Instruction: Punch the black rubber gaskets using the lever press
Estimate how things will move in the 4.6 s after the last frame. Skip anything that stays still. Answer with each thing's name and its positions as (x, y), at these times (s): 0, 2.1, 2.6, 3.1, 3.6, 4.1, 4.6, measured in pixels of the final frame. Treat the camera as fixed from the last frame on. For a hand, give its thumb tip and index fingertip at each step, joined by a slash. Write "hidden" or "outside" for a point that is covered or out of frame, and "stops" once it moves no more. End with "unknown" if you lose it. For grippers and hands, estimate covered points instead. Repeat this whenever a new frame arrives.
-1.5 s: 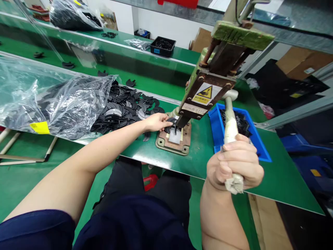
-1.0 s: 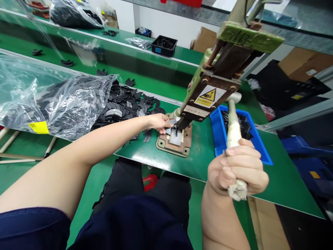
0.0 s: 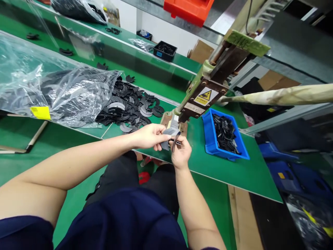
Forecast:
curved black rubber gasket assembly: (171, 138) hidden (159, 85) stops
thin black strip: hidden hidden hidden hidden hidden (233, 140) (179, 150)
right hand: (169, 140)/(171, 140) (196, 146)/(194, 144) (215, 142)/(211, 140) (229, 136)/(234, 133) (223, 140)/(226, 138) (235, 140)/(235, 136) (184, 156)/(183, 152)

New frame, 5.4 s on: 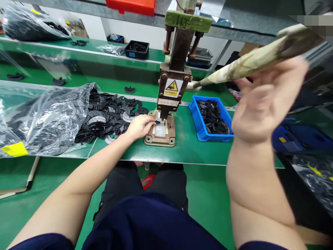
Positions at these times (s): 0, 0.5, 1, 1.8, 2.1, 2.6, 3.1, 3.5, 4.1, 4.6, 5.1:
tape-wrapped press lever: (252, 61) (210, 114) (198, 115) stops
curved black rubber gasket: hidden hidden hidden (140, 111) (147, 121) (154, 120) (157, 123) stops
left hand: (153, 123)/(155, 123) (157, 123)/(160, 124) (149, 119)/(152, 117) (138, 116)/(140, 116) (143, 121)/(145, 120) (157, 120)/(152, 119) (162, 122)/(157, 120) (163, 122)/(159, 122) (162, 121)/(156, 122) (164, 122)/(159, 121) (147, 111)/(147, 113)
right hand: (259, 94)/(258, 60) (208, 132)/(203, 130) (193, 148)/(190, 151) (190, 139)/(192, 141) stops

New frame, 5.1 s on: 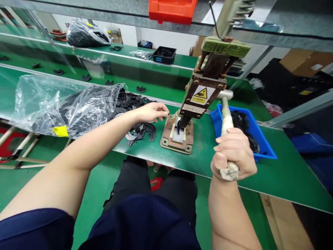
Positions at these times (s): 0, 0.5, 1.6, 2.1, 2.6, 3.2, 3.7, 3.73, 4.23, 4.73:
tape-wrapped press lever: (227, 126) (227, 126) (226, 125) (227, 125) (227, 125) (226, 125) (226, 126) (226, 126) (226, 126) (277, 76)
curved black rubber gasket: hidden hidden (160, 126) (159, 123) (165, 121) (173, 125) (172, 125) (172, 125) (172, 127) (171, 128)
left hand: (168, 116)/(168, 118) (148, 127)/(156, 125) (156, 130)/(162, 124) (159, 128)/(160, 123) (164, 125)/(162, 124) (175, 124)/(170, 124) (175, 126)/(171, 125) (175, 126)/(171, 125) (178, 127)/(171, 125) (177, 126)/(169, 126)
right hand: (216, 151)/(217, 157) (215, 151)/(217, 156) (217, 151)/(218, 156) (216, 150)/(218, 156) (216, 151)/(218, 156) (216, 151)/(218, 155) (217, 151)/(219, 156) (217, 151)/(219, 156) (219, 152)/(219, 157) (271, 97)/(326, 59)

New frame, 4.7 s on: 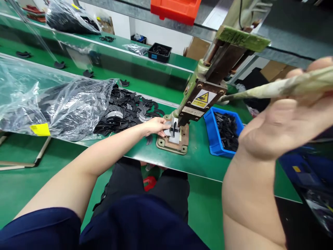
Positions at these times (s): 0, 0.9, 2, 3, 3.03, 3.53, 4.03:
tape-wrapped press lever: (276, 89) (296, 96) stops
curved black rubber gasket: (174, 129) (171, 149) (174, 152) hidden hidden hidden hidden
curved black rubber gasket: (169, 129) (165, 146) (170, 157) hidden hidden hidden hidden
left hand: (174, 127)/(166, 127) (175, 147)/(166, 146) (178, 148)/(169, 149) (158, 121)/(154, 126) (157, 130)/(153, 133) (154, 148)/(154, 141) (153, 145)/(153, 142)
right hand: (274, 109)/(323, 80) (172, 152)/(172, 149) (180, 156)/(180, 151) (201, 153)/(196, 150) (203, 153)/(197, 150) (233, 134)/(237, 132) (238, 131)/(238, 129)

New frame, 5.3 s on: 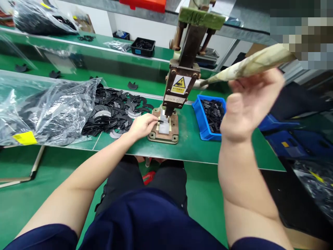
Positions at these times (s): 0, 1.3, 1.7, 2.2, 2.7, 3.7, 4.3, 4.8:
tape-wrapped press lever: (252, 65) (204, 111) stops
curved black rubber gasket: hidden (140, 131) (146, 127) (150, 120) (146, 118) (160, 119) (164, 120) (164, 120)
left hand: (156, 122)/(158, 121) (133, 129)/(141, 126) (142, 127)/(146, 127) (145, 119)/(147, 119) (146, 120)/(147, 118) (168, 119)/(161, 118) (149, 104)/(147, 105) (135, 117)/(136, 112)
right hand: (236, 100)/(258, 68) (198, 134)/(197, 137) (198, 133)/(200, 140) (197, 135)/(198, 138) (197, 135)/(199, 138) (199, 135)/(200, 139) (196, 135)/(199, 139) (196, 135)/(200, 140)

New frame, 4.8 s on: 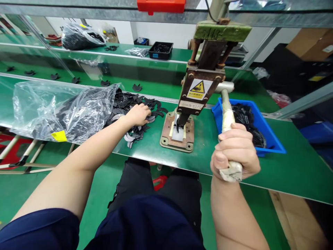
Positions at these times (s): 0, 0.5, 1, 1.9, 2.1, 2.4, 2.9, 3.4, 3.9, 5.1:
tape-wrapped press lever: (228, 122) (229, 122) (228, 122) (229, 122) (229, 123) (229, 121) (298, 56) (315, 62) stops
curved black rubber gasket: (177, 126) (177, 126) (177, 126) (177, 126) (177, 126) (177, 126) (177, 124) (174, 140) (175, 152) hidden
curved black rubber gasket: hidden (158, 117) (169, 119) (172, 124) (172, 124) (172, 124) (172, 125) (169, 138) (168, 148) (161, 112)
left hand: (148, 121)/(149, 117) (162, 123)/(153, 120) (174, 122)/(168, 121) (177, 123)/(169, 123) (177, 124)/(169, 123) (177, 125)/(170, 123) (177, 123)/(171, 124) (173, 136)/(165, 136) (177, 148)/(166, 148) (163, 108)/(158, 114)
right hand: (215, 152)/(221, 157) (215, 151)/(220, 156) (216, 152)/(220, 157) (220, 152)/(223, 157) (220, 151)/(222, 158) (218, 152)/(223, 158) (299, 62)/outside (174, 145)/(176, 137) (173, 151)/(174, 149) (199, 154)/(200, 146)

